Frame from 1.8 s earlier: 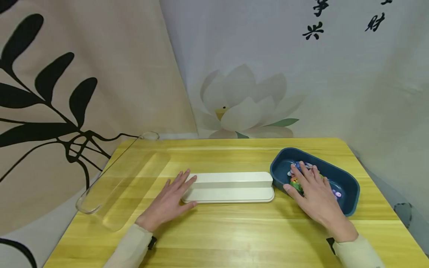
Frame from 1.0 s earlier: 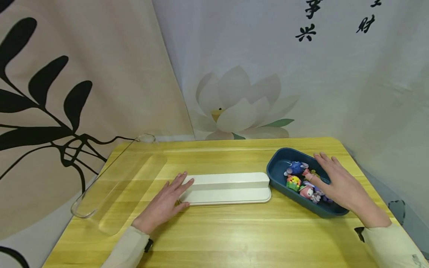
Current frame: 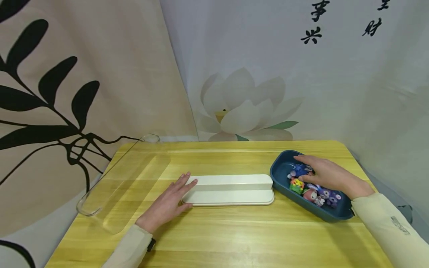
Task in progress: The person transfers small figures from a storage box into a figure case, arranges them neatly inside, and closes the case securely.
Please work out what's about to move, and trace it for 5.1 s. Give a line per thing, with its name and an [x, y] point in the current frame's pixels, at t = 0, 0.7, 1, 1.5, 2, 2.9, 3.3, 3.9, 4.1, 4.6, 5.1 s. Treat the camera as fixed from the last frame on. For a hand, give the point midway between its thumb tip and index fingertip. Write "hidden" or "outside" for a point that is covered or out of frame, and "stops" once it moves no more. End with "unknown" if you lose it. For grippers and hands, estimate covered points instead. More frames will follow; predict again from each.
blue Stitch figure: [300, 170] [299, 172] [298, 173] [299, 173] [302, 166] [282, 172] [270, 177] [252, 189] [250, 191] [247, 191] [246, 192]
right hand: [291, 168] [290, 172] [291, 171] [291, 171] [295, 166] [276, 173] [265, 177] [247, 188] [244, 189] [241, 190] [240, 190]

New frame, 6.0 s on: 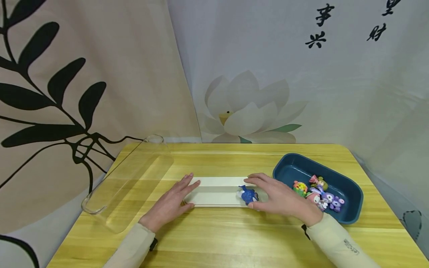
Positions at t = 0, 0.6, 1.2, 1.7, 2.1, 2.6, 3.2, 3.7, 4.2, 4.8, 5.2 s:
blue Stitch figure: [249, 196] [248, 197] [248, 199] [250, 196] [251, 198] [250, 195] [251, 197] [242, 196] [220, 194] [204, 194] [198, 195]
right hand: [242, 191] [243, 196] [243, 202] [242, 195] [242, 197] [242, 197] [245, 198] [235, 197] [213, 194] [197, 195] [193, 196]

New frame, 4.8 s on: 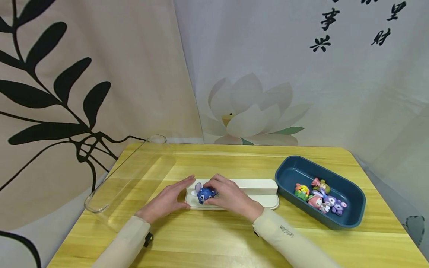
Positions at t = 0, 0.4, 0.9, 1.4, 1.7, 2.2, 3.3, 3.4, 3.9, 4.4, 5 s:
right hand: [200, 195] [195, 197] [193, 197] [194, 193] [205, 189] [234, 182] [298, 176] [301, 177] [300, 177] [297, 181] [295, 187]

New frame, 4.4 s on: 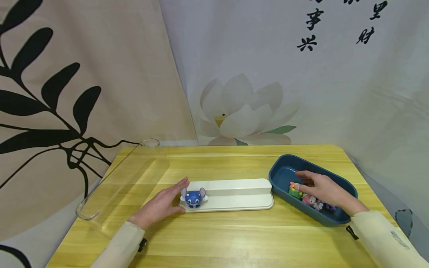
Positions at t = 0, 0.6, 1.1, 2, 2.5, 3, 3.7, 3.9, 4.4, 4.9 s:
pink-hooded yellow and green figure: [296, 191] [296, 189] [295, 189] [297, 181] [293, 177] [270, 178] [234, 189] [227, 193] [216, 196] [213, 198]
right hand: [290, 180] [289, 186] [288, 188] [290, 181] [286, 176] [263, 179] [227, 190] [219, 195] [209, 197] [206, 200]

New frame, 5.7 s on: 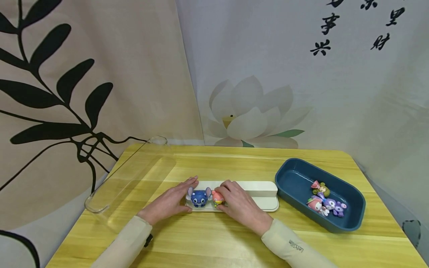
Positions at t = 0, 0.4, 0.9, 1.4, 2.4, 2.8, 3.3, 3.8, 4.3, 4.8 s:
purple rabbit figure: [333, 206] [333, 206] [333, 206] [333, 206] [333, 206] [333, 206] [331, 201] [332, 201] [332, 199] [332, 195]
right hand: [213, 199] [213, 197] [234, 186] [274, 179] [316, 192] [316, 195] [316, 197] [322, 200] [324, 198] [322, 196]

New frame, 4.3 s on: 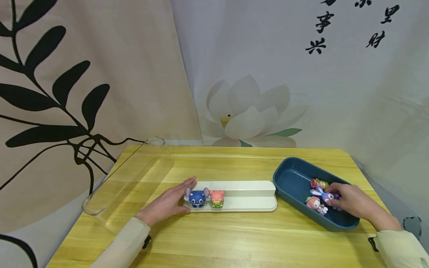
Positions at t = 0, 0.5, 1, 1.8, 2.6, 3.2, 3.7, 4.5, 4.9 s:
purple rabbit figure: [330, 198] [329, 194] [318, 191] [285, 192] [250, 194] [241, 196] [235, 194] [231, 197] [231, 197]
right hand: [322, 197] [320, 195] [310, 192] [278, 193] [245, 195] [235, 194] [230, 194] [226, 196] [226, 197]

